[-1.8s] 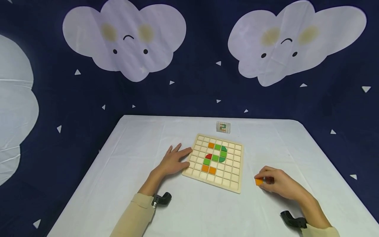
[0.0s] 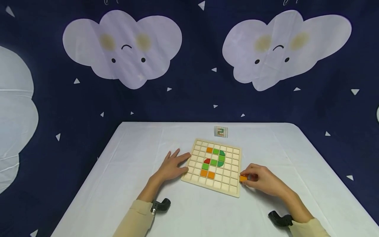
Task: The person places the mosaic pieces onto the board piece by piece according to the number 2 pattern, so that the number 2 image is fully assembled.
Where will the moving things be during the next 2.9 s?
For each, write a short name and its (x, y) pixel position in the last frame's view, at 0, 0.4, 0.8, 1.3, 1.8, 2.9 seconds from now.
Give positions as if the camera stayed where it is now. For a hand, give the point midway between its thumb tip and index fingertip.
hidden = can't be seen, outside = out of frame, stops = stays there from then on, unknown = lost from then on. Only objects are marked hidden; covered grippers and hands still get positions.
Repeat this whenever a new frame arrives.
orange square mosaic tile: (243, 178) (239, 178) (236, 176) (230, 175) (226, 176) (219, 177)
right hand: (243, 179) (238, 179) (235, 177) (229, 177) (225, 177) (217, 179)

